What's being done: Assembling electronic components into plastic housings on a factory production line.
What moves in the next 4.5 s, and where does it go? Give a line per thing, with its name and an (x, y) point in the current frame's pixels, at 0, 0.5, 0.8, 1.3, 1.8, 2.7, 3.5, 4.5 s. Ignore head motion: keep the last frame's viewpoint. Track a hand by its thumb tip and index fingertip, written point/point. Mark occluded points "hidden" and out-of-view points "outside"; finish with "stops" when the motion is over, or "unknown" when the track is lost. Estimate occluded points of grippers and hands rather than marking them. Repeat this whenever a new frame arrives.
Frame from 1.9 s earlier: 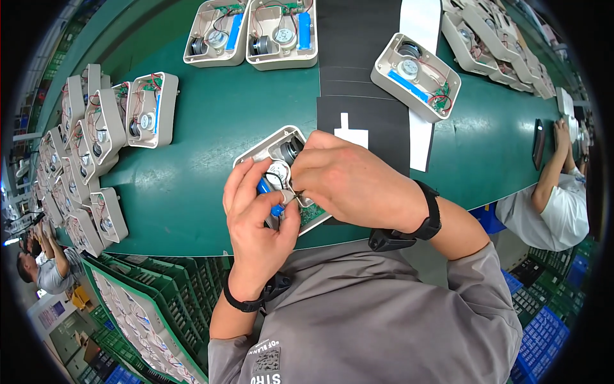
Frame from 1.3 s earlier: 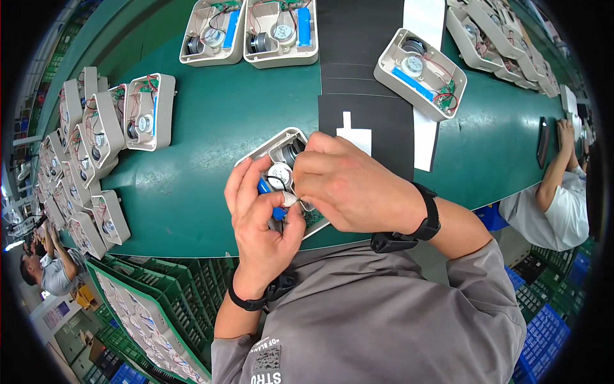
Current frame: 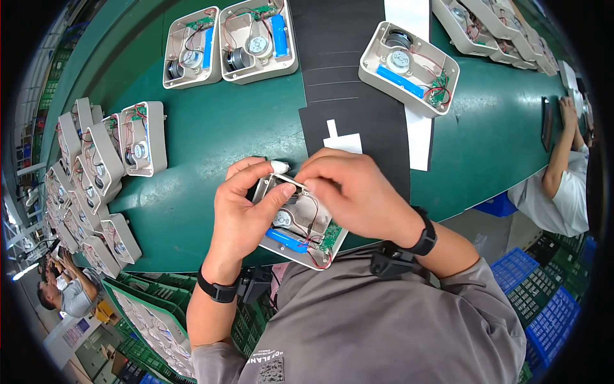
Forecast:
beige housing with blue battery: (299, 221) (290, 219) (396, 211) (524, 96) (525, 105) stops
beige housing with blue battery: (143, 139) (143, 139) (143, 139) (142, 133) (232, 178) (232, 176) (258, 182) (254, 188)
small black tape strip: hidden hidden hidden hidden hidden (353, 109) (358, 122) (292, 206)
left hand: (290, 190)/(279, 168) (283, 183)/(274, 161) (202, 156)/(162, 139) (159, 136)/(144, 121) (228, 219)/(229, 213) (246, 198)/(222, 184) (293, 212)/(275, 204) (295, 214)/(288, 219)
right hand: (309, 194)/(305, 179) (300, 257)/(296, 191) (401, 250)/(419, 165) (516, 108)/(531, 92) (345, 145)/(344, 135) (362, 99)/(363, 104) (369, 111)/(366, 116) (316, 221)/(308, 223)

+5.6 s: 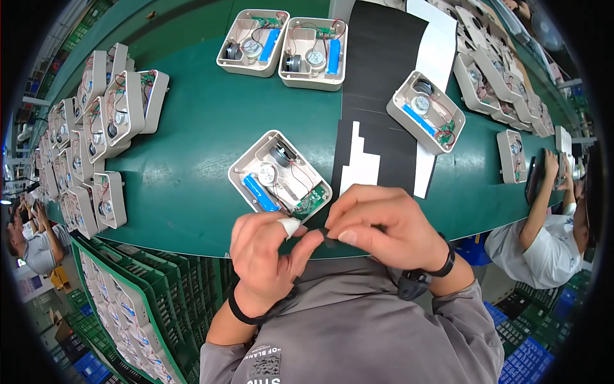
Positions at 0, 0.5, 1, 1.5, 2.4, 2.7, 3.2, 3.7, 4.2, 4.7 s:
small black tape strip: (324, 233) (330, 233) (318, 190) (317, 204) hidden hidden (287, 201) (286, 205) (288, 209) (291, 209)
small black tape strip: hidden hidden (300, 254) (279, 265) hidden hidden (285, 262) (286, 261) (281, 269) (259, 262)
left hand: (317, 230)/(295, 219) (319, 229)/(298, 221) (313, 209)/(293, 185) (288, 216)/(282, 197) (294, 216)/(292, 200) (294, 217)/(279, 196) (281, 211)/(268, 200) (278, 212)/(266, 208) (282, 218)/(263, 191) (287, 218)/(264, 190)
right hand: (336, 237)/(329, 229) (335, 231)/(332, 231) (332, 177)/(326, 179) (327, 193)/(325, 193) (310, 204)/(303, 194) (307, 204)/(304, 190) (297, 200)/(296, 189) (299, 211)/(298, 201) stops

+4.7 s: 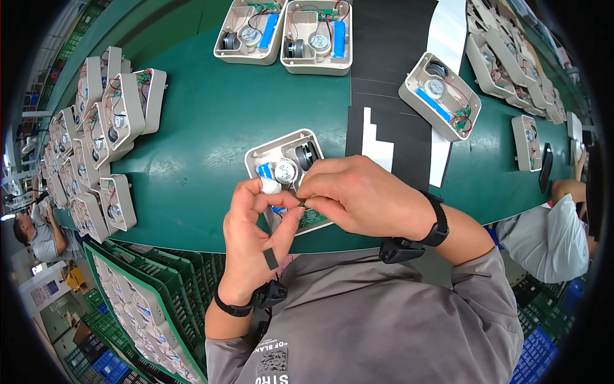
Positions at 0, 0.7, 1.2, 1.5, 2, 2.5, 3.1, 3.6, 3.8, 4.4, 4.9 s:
beige housing with blue battery: (288, 178) (289, 180) (283, 172) (280, 176) (495, 155) (509, 137) stops
beige housing with blue battery: (250, 32) (250, 32) (250, 32) (250, 32) (250, 32) (240, 54) (237, 114) (273, 201) (286, 196) (293, 189) (287, 187)
small black tape strip: (271, 258) (284, 258) (282, 250) (274, 250) (271, 186) (258, 138) (309, 146) (360, 156) (335, 182) (335, 191) (338, 199)
left hand: (298, 212)/(273, 183) (289, 207)/(275, 192) (283, 203)/(275, 182) (281, 206)/(264, 180) (273, 135)/(252, 99) (264, 105)/(233, 73) (286, 168)/(250, 140) (255, 190)/(241, 183) (250, 168)/(245, 162) (313, 220)/(286, 204) (312, 211)/(290, 196)
right hand: (314, 202)/(307, 197) (313, 205)/(313, 199) (305, 202)/(303, 195) (322, 182)/(325, 175) (516, 163)/(516, 161) (388, 164)/(388, 151) (303, 214)/(300, 206) (367, 151)/(367, 153) (345, 174)/(344, 174) (346, 183)/(345, 182) (348, 190)/(346, 192)

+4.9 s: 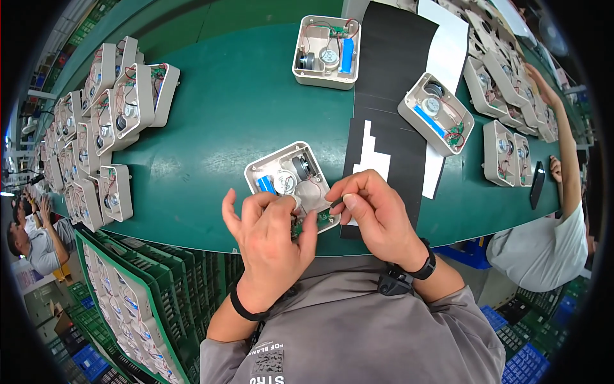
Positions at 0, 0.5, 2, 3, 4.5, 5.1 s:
beige housing with blue battery: (290, 188) (286, 188) (275, 192) (278, 191) stops
small black tape strip: (337, 203) (314, 200) (295, 209) (295, 210) (297, 212) (298, 213)
left hand: (310, 215)/(291, 198) (308, 210)/(288, 198) (291, 217)/(274, 201) (291, 213)/(270, 207) (288, 217)/(272, 205) (291, 221)/(272, 202)
right hand: (347, 194)/(344, 197) (327, 193)/(328, 189) (300, 205)/(302, 198) (306, 210)/(308, 203) stops

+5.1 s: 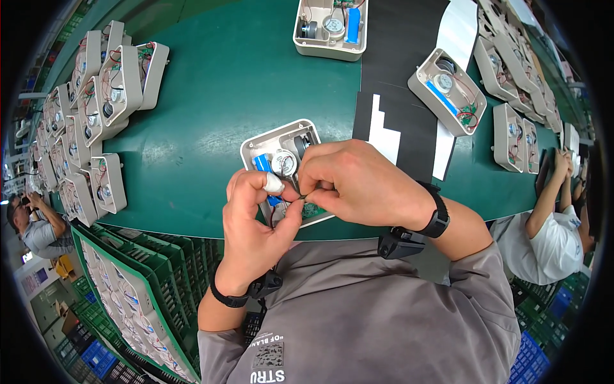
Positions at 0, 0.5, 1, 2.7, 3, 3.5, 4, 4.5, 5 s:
beige housing with blue battery: (285, 171) (286, 174) (267, 166) (518, 141) stops
beige housing with blue battery: (108, 182) (108, 182) (108, 182) (108, 182) (108, 182) (113, 179) (198, 139) (270, 27) (272, 25)
beige housing with blue battery: (82, 197) (82, 197) (82, 197) (82, 197) (92, 196) (100, 196) (153, 164) (213, 32) (204, 20)
left hand: (294, 204)/(273, 185) (288, 200)/(278, 190) (263, 196)/(253, 179) (130, 199)/(117, 183) (83, 202)/(79, 200) (101, 201)/(102, 197) (153, 171)/(154, 165) (216, 39)/(207, 47) (85, 141)/(87, 148)
right hand: (315, 194)/(314, 190) (312, 195)/(309, 190) (297, 191)/(297, 180) (539, 140)/(537, 138) (231, 178)/(227, 164) (123, 191)/(141, 160) (220, 163)/(245, 115) (294, 86)/(311, 55) (181, 144)/(174, 108)

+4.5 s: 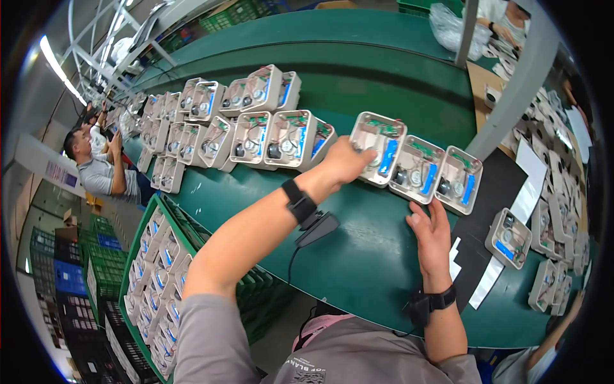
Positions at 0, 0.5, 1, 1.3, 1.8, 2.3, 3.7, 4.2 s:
row of stacked beige housings: (251, 138) (251, 138) (257, 142) (255, 141) (259, 172) (368, 218) (389, 219) (389, 219)
pair of beige housings: (168, 175) (168, 175) (168, 175) (168, 175) (168, 175) (168, 175) (178, 188) (267, 221)
left hand: (374, 152)/(360, 148) (223, 148)/(219, 154) (216, 148)/(220, 150) (222, 146)/(224, 145) (225, 171)/(229, 163) (314, 211)/(309, 191) (199, 190)/(182, 184) (280, 232)/(249, 184)
right hand: (413, 215)/(428, 194) (324, 216)/(328, 187) (309, 151)/(335, 135) (304, 154)/(334, 135) (317, 198)/(349, 174) (428, 256)/(440, 224) (284, 271)/(284, 267) (367, 335)/(370, 324)

